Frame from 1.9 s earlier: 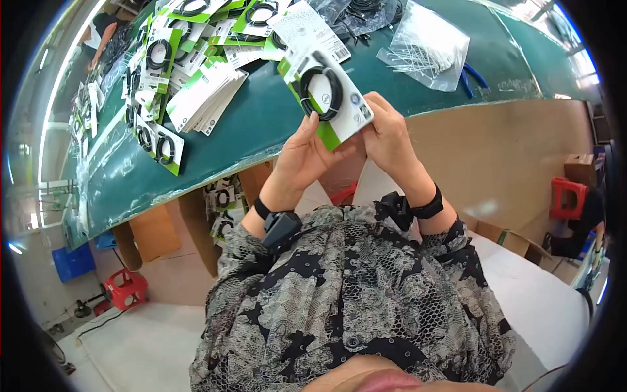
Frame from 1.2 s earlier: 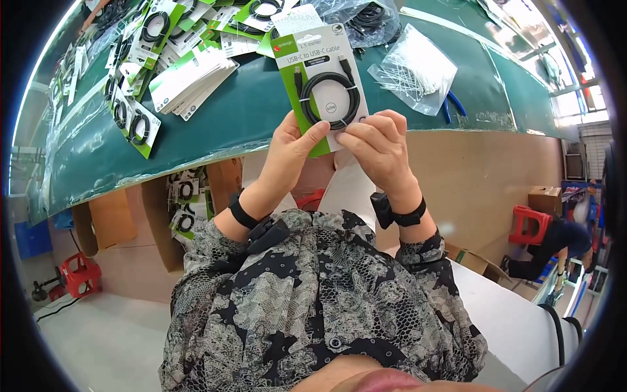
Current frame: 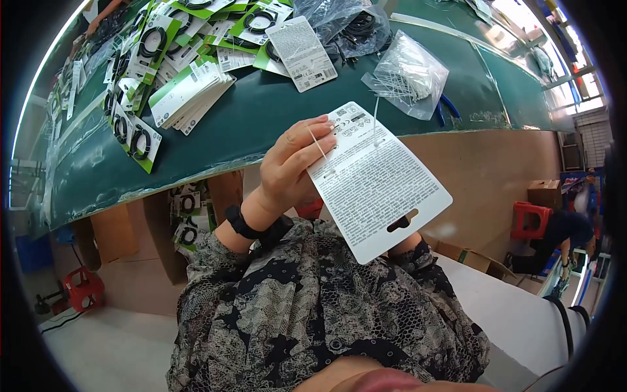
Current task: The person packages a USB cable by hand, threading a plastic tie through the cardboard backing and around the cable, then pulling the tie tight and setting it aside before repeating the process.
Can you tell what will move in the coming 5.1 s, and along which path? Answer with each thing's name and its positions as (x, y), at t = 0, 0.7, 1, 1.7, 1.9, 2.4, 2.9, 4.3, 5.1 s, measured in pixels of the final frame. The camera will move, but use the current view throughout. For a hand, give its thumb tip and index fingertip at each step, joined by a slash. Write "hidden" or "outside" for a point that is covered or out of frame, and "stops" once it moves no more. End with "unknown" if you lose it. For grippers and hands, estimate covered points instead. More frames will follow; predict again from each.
green and white card with coiled black cable attached: (374, 179) (370, 182) (348, 119) (339, 100) (345, 108) (379, 180) (373, 219) (298, 80) (340, 128)
white plastic zip tie: hidden hidden (345, 153) (331, 125) (330, 126) (333, 133) (336, 142) (332, 120) hidden
left hand: (336, 160)/(333, 139) (333, 161)/(330, 141) (322, 148)/(317, 130) (319, 133)/(313, 121) (320, 135)/(316, 121) (322, 153)/(324, 137) (334, 186)/(340, 174) (316, 132)/(308, 111) (314, 140)/(307, 124)
right hand: (402, 168)/(371, 152) (378, 207)/(371, 149) (354, 157)/(357, 144) (341, 137)/(338, 130) (341, 135)/(338, 128) (342, 135)/(344, 121) (355, 134)/(350, 127) (347, 136)/(344, 125) (337, 141)/(335, 128)

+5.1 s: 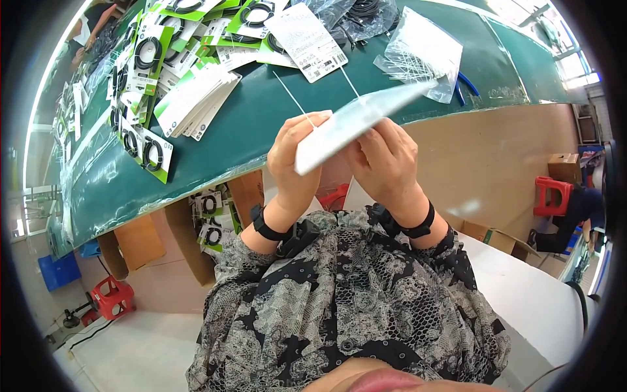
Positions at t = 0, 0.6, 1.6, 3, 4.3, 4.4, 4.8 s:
green and white card with coiled black cable attached: (358, 122) (400, 174) (394, 185) (334, 98) (329, 100) (332, 102) (332, 103)
white plastic zip tie: hidden hidden hidden (345, 138) (335, 130) (337, 133) (325, 130)
left hand: (331, 137)/(321, 121) (344, 156)/(341, 140) (339, 152)/(346, 141) (333, 136)/(334, 118) (325, 128)/(326, 117) (328, 129)/(328, 117) (317, 118)/(303, 101)
right hand: (355, 137)/(353, 124) (424, 176)/(405, 144) (436, 206)/(410, 140) (342, 132)/(341, 115) (354, 94)/(342, 83) (354, 93)/(346, 85) (353, 87)/(346, 83)

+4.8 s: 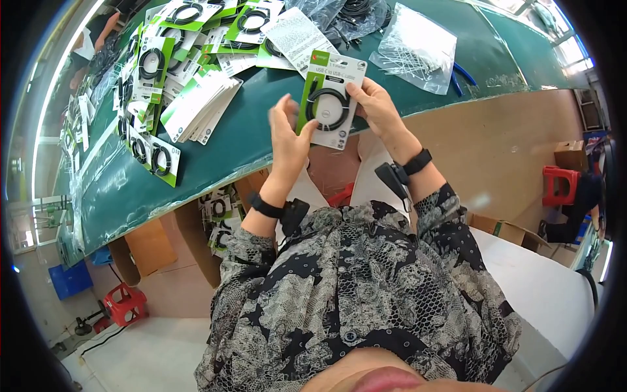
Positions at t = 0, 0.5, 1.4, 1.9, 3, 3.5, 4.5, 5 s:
green and white card with coiled black cable attached: (329, 101) (321, 105) (319, 103) (320, 94) (284, 19) stops
coiled black USB cable: hidden hidden hidden hidden (353, 42) (362, 84) (344, 97) (402, 169)
left hand: (315, 116)/(300, 100) (331, 127)/(332, 123) (330, 130)/(329, 119) (303, 127)/(298, 112) (341, 68)/(348, 71) (346, 73)/(356, 72) (345, 91)/(352, 84) (385, 172)/(408, 161)
right hand: (348, 84)/(342, 81) (349, 105)/(345, 83) (348, 102)/(344, 83) (335, 120)/(336, 96) (376, 67)/(376, 64) (394, 108)/(394, 95) (392, 103)/(385, 95) (416, 127)/(416, 127)

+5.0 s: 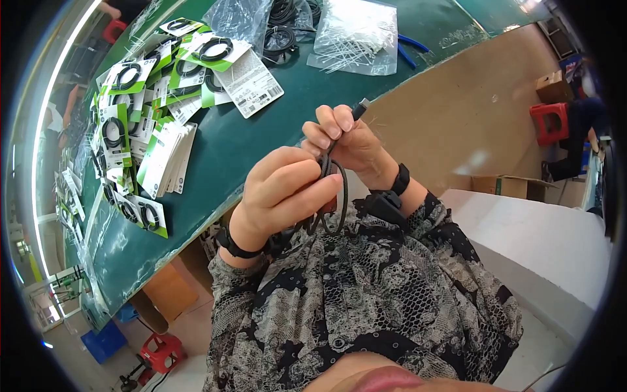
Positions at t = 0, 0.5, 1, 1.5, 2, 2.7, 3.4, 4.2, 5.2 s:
coiled black USB cable: (324, 194) (291, 165) (262, 144) (232, 166) (257, 149) (265, 155) (259, 175) (259, 158) (232, 157)
green and white backing card: (160, 157) (160, 157) (160, 157) (160, 157) (160, 157) (160, 157) (160, 157) (162, 158) (234, 156)
left hand: (325, 190)/(338, 177) (308, 139)/(309, 123) (181, 182)/(185, 178) (213, 176)/(233, 168) (219, 165)/(235, 161) (254, 153)/(267, 155) (256, 179)/(262, 185) (159, 169)/(175, 166) (237, 164)/(234, 153)
right hand: (350, 131)/(350, 131) (327, 126)/(313, 120) (302, 140)/(293, 140) (272, 144)/(261, 156) (298, 133)/(280, 146) (296, 135)/(280, 138) (278, 149)/(275, 160) (286, 135)/(279, 148) (270, 153)/(260, 132)

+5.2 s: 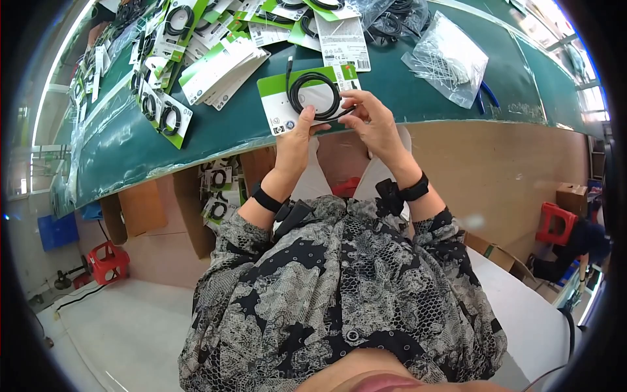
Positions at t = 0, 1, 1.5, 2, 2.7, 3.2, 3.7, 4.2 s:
coiled black USB cable: (315, 96) (337, 96) (331, 105) (335, 109) (325, 97) (337, 70) (328, 73) (329, 71)
green and white backing card: (309, 98) (328, 109) (330, 113) (341, 118) (340, 104) (359, 76) (344, 78) (344, 76)
white plastic zip tie: hidden hidden hidden hidden (449, 85) (375, 121) (382, 145) (381, 145)
left hand: (310, 106)/(309, 96) (319, 122)/(322, 116) (329, 125)/(335, 125) (334, 120)/(337, 122) (324, 109)/(332, 112) (324, 78)/(340, 83) (320, 80)/(331, 84) (321, 77)/(332, 82)
right hand: (345, 113)/(348, 90) (347, 123)/(344, 113) (339, 131)/(338, 125) (371, 117)/(372, 107) (450, 90)/(454, 87) (390, 120)/(386, 110) (391, 115)/(387, 106) (394, 132)/(388, 132)

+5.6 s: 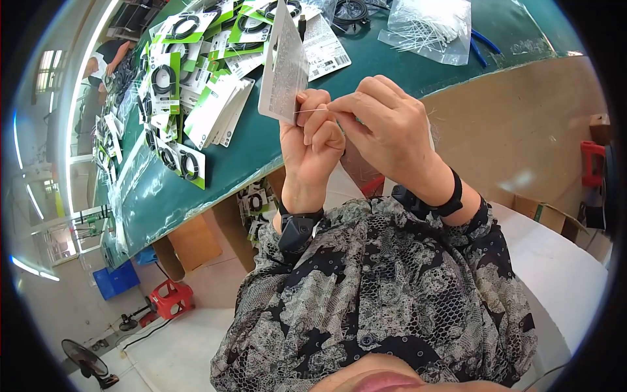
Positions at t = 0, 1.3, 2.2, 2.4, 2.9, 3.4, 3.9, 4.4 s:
coiled black USB cable: (302, 29) (331, 71) (422, 118) (465, 128) (423, 104) (390, 90) (360, 77) (359, 79)
green and white backing card: (284, 64) (340, 78) (392, 117) (403, 122) (412, 125) (375, 82) (348, 75) (340, 77)
white plastic zip tie: (313, 111) hidden (362, 91) (365, 97) (372, 110) (378, 123) (360, 93) (353, 94)
left hand: (293, 94)/(295, 104) (331, 96)/(327, 81) (374, 134)/(370, 108) (372, 131)/(376, 109) (373, 131)/(384, 114) (370, 120)/(366, 103) (344, 101)/(332, 87) (343, 98)/(333, 87)
right hand: (343, 110)/(345, 107) (364, 113)/(355, 107) (376, 129)/(369, 112) (391, 131)/(376, 96) (386, 141)/(362, 106) (392, 113)/(395, 100) (373, 100)/(375, 91) (367, 97)/(367, 92)

